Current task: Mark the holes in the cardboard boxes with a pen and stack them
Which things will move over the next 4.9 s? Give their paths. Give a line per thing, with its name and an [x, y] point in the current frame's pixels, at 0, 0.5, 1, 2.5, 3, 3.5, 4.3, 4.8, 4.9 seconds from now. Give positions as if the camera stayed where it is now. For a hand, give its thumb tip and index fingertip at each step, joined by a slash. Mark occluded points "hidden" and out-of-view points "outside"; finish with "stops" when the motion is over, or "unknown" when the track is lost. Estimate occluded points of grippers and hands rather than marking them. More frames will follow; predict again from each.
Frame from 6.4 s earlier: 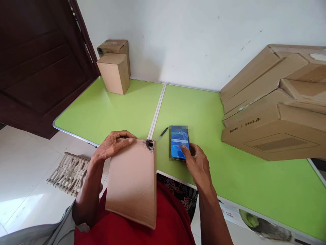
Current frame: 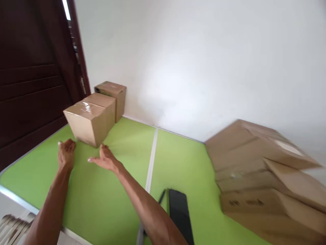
flat printed cardboard box: hidden outside [270, 217] outside outside outside outside outside outside
left hand: [59, 143]/[74, 139] [84, 158]/[88, 159] [129, 180]/[128, 166] outside unknown
right hand: [80, 162]/[97, 142] [280, 243]/[280, 220] outside/[300, 221] outside outside outside outside/[176, 241] outside/[144, 219] [160, 221]/[151, 204]

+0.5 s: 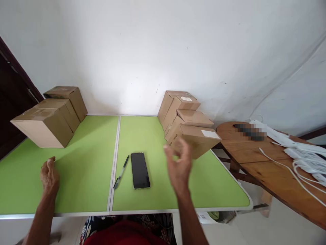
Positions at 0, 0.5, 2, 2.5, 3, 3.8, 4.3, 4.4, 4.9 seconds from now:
flat printed cardboard box: [196, 140] [182, 143] [155, 189] [135, 183] [119, 177] [108, 197] [110, 235] [99, 234] [102, 230]
left hand: [51, 158]/[58, 160] [88, 153]/[90, 147] [128, 163]/[137, 148] unknown
right hand: [166, 145]/[175, 138] [207, 142]/[198, 139] [172, 158]/[154, 161] [146, 188]/[151, 151] [134, 194]/[136, 171] [131, 191]/[128, 176] [101, 177]/[102, 171] [111, 166]/[110, 164] [134, 165]/[125, 165]

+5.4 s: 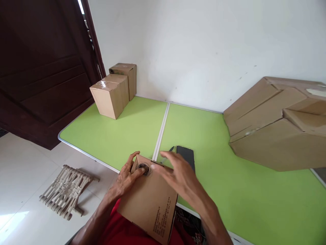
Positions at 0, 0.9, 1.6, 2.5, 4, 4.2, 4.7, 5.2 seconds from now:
black and clear pen: [168, 154] [168, 155] [156, 148] [178, 160] [170, 165] [177, 160] [181, 145] [170, 150]
right hand: [154, 162]/[158, 155] [185, 153]/[174, 147] [176, 152]/[167, 151] [161, 157]/[158, 161] [154, 164]/[154, 171] [159, 158]/[159, 163] [177, 141]/[172, 139] [173, 153]/[174, 141]

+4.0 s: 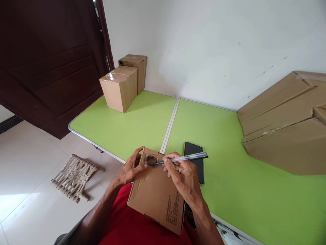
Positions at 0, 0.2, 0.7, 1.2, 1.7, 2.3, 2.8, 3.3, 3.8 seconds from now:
flat printed cardboard box: [157, 191] [156, 191] [157, 190] [157, 190] [157, 189] [157, 188] [160, 190] [160, 201] [159, 202]
black smartphone: [195, 162] [195, 162] [195, 162] [195, 162] [202, 161] [202, 168] [235, 186] [160, 167] [155, 170]
black and clear pen: [181, 159] [189, 154] [192, 141] [178, 145] stops
left hand: [148, 165]/[145, 148] [148, 163]/[145, 148] [149, 162]/[145, 148] [150, 161]/[147, 149] [149, 161]/[146, 149] [150, 162]/[146, 148] [151, 168]/[146, 147] [151, 171]/[150, 148] [149, 171]/[147, 148]
right hand: [164, 157]/[162, 163] [170, 151]/[169, 157] [187, 137]/[181, 134] [181, 148]/[183, 137] [184, 162]/[201, 166] [186, 172]/[198, 173] [224, 190]/[218, 179] [176, 162]/[151, 163] [176, 166]/[151, 165]

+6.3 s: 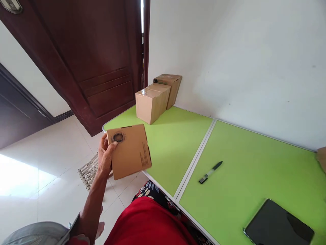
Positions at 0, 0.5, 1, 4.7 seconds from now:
flat printed cardboard box: [129, 150] [129, 112] [143, 108] [147, 113]
cardboard box with torn corner: [321, 159] [321, 159] [321, 159] [161, 238]
left hand: [117, 141]/[112, 133] [135, 117]/[119, 111] [152, 117]/[141, 112] [150, 160]/[176, 172]

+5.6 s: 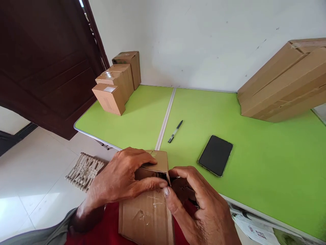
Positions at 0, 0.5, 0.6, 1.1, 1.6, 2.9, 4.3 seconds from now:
cardboard box with torn corner: [146, 201] [145, 199] [145, 198] [145, 194] [144, 193] [145, 197] [145, 197]
black and clear pen: [175, 131] [175, 131] [175, 131] [175, 131] [174, 125] [217, 134] [187, 144]
left hand: [164, 183]/[158, 166] [152, 175]/[157, 171] [151, 175]/[157, 169] [150, 175]/[156, 166] [150, 173]/[155, 166] [150, 173]/[156, 167] [151, 171]/[169, 168]
right hand: [169, 184]/[169, 179] [179, 155]/[179, 160] [175, 154]/[176, 158] [169, 145]/[172, 137] [164, 136]/[163, 133] [211, 133]/[211, 138] [172, 156]/[170, 160]

